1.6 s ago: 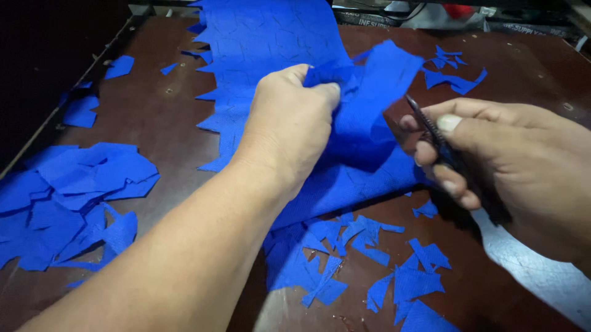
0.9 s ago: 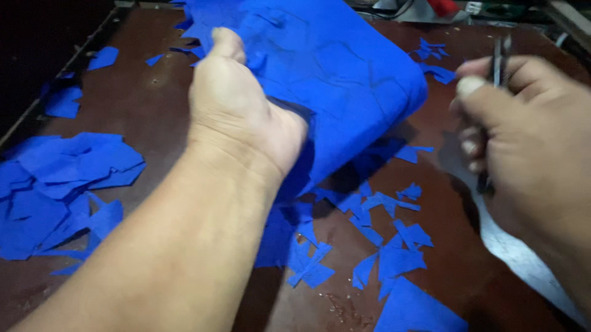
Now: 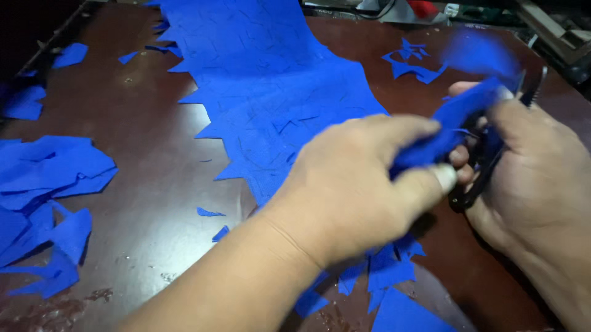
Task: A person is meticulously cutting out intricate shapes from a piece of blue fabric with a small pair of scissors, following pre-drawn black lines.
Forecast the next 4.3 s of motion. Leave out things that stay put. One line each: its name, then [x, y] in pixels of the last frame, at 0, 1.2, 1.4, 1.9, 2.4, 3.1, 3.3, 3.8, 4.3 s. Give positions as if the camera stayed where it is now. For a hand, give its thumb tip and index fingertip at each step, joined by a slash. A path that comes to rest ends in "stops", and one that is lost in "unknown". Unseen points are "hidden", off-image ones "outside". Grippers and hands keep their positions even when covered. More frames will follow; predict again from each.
large blue fabric sheet: [277, 101] [262, 117] [277, 125] [251, 124] [260, 118] [322, 173] [323, 167] [337, 173] [312, 172]
small black scissors: [494, 148] [472, 165] [504, 139] [474, 210] [514, 135] [538, 93] [559, 99] [542, 130] [514, 130]
left hand: [449, 176]/[439, 129] [402, 161]/[439, 103] [403, 140]/[408, 142] [412, 142]/[387, 120] [421, 140]/[415, 121] [400, 87]/[388, 73] [386, 58]/[385, 62] [414, 65]/[414, 74] [380, 73]/[362, 90]
right hand: [488, 91]/[461, 91] [447, 178]/[456, 173] [480, 144]/[469, 140] [434, 218]/[453, 179] [470, 145]/[463, 137] [494, 82]/[509, 69] [560, 63]/[552, 53] [529, 92]/[491, 99] [498, 99]/[467, 103]

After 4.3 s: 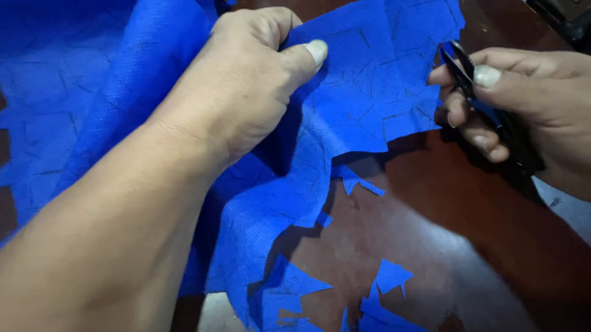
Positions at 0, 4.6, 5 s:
large blue fabric sheet: [249, 180] [248, 192] [247, 191]
small black scissors: [488, 109] [458, 101] [464, 103]
left hand: [322, 48]/[299, 72] [338, 57]/[312, 70] [337, 61]/[326, 63]
right hand: [468, 73]/[435, 79] [434, 77]/[420, 107] [444, 83]/[422, 112]

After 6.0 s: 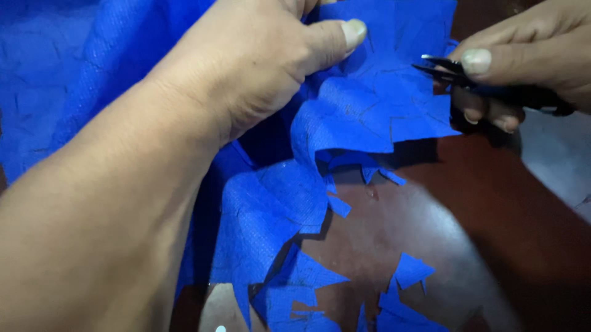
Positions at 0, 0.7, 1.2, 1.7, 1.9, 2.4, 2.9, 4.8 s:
large blue fabric sheet: [254, 180] [255, 159] [254, 157] [259, 163] [256, 166] [257, 164] [257, 168] [270, 171]
small black scissors: [489, 89] [501, 90] [500, 85] [498, 80] [484, 76] [476, 76] [479, 69] [486, 148]
left hand: [361, 35]/[367, 31] [358, 32]/[337, 54] [353, 20]/[333, 44] [360, 23]/[334, 45] [360, 30]/[340, 50] [363, 31]/[343, 49] [361, 29]/[345, 49] outside/[342, 26]
right hand: [465, 61]/[440, 91] [485, 66]/[441, 99] unknown

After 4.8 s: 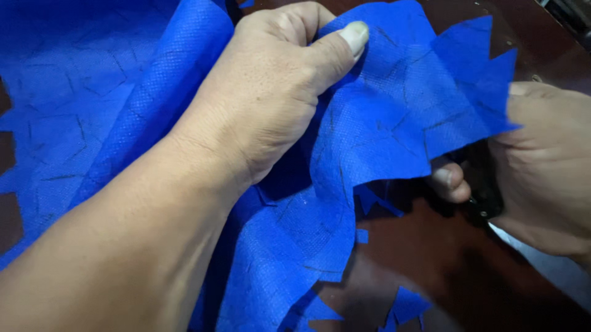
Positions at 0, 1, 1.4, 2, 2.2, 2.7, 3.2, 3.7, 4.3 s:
large blue fabric sheet: [268, 198] [271, 204] [272, 204] [188, 108] [191, 107] [198, 116] [202, 118] [200, 122] [203, 116]
small black scissors: [480, 180] [460, 180] [452, 153] [473, 113] [467, 109] [458, 118] [448, 88] [445, 85] [443, 73]
left hand: [366, 29]/[341, 63] [372, 35]/[355, 65] [380, 58]/[354, 86] [391, 37]/[383, 72] [395, 47]/[397, 52] [399, 50]/[388, 77] [398, 51]/[378, 84] [400, 56]/[372, 87] [415, 58]/[390, 87]
right hand: [555, 112]/[580, 145] [432, 55]/[397, 66] [424, 56]/[426, 95] [462, 62]/[418, 86] [455, 65]/[418, 100] [449, 75]/[432, 126] [451, 77]/[437, 122] [450, 71]/[443, 111] [445, 77]/[450, 131]

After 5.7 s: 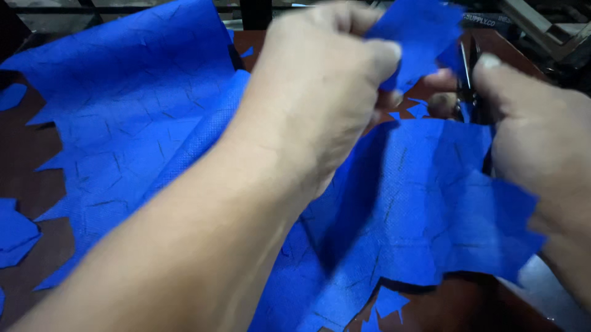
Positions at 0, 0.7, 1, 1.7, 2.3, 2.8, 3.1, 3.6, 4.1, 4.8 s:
small black scissors: [473, 101] [451, 139] [436, 168] [422, 172] [415, 173] [425, 174] [420, 172] stops
small blue fabric cutout: [417, 39] [388, 94] [380, 117] [365, 111] [366, 104] [368, 103] [370, 104] [373, 106] stops
left hand: [392, 68]/[419, 53] [378, 88]/[375, 91] [355, 102]/[362, 105] [358, 103]/[357, 103] [364, 101]/[355, 101] [363, 111]/[355, 119] [368, 107]/[347, 122] [373, 110]/[347, 121] [370, 107]/[338, 127] [370, 102]/[353, 121]
right hand: [467, 59]/[440, 71] [447, 74]/[417, 104] [422, 119]/[377, 150] [407, 133]/[379, 157] [401, 133]/[377, 163] [411, 130]/[379, 159] [409, 130]/[382, 160] stops

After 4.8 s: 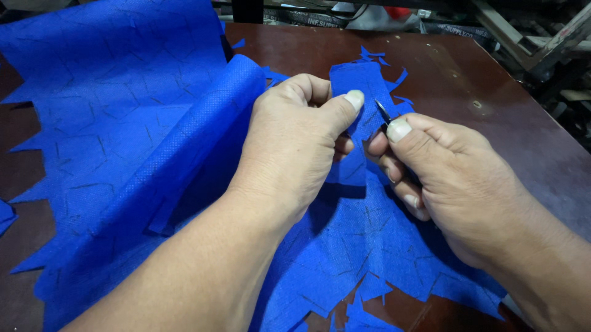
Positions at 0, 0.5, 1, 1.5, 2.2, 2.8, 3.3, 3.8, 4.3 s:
small black scissors: [403, 159] [403, 159] [404, 159] [406, 158] [408, 157] [409, 156] [413, 155] [417, 153] [427, 154]
small blue fabric cutout: [364, 100] [364, 100] [368, 99] [374, 104] [378, 108] [381, 112] [384, 115] [375, 107] [368, 110]
left hand: [359, 93]/[342, 110] [353, 88]/[342, 113] [358, 89]/[347, 115] [366, 93]/[352, 117] [372, 100]/[357, 124] [382, 109]/[357, 134] [386, 118]/[363, 142] [371, 113]/[363, 131] [362, 121]/[347, 120]
right hand: [392, 123]/[372, 151] [392, 123]/[374, 151] [394, 122]/[377, 151] [393, 120]/[393, 167] [396, 118]/[403, 160] [400, 114]/[409, 158] [405, 114]/[401, 153] [413, 109]/[401, 144] [400, 113]/[394, 119]

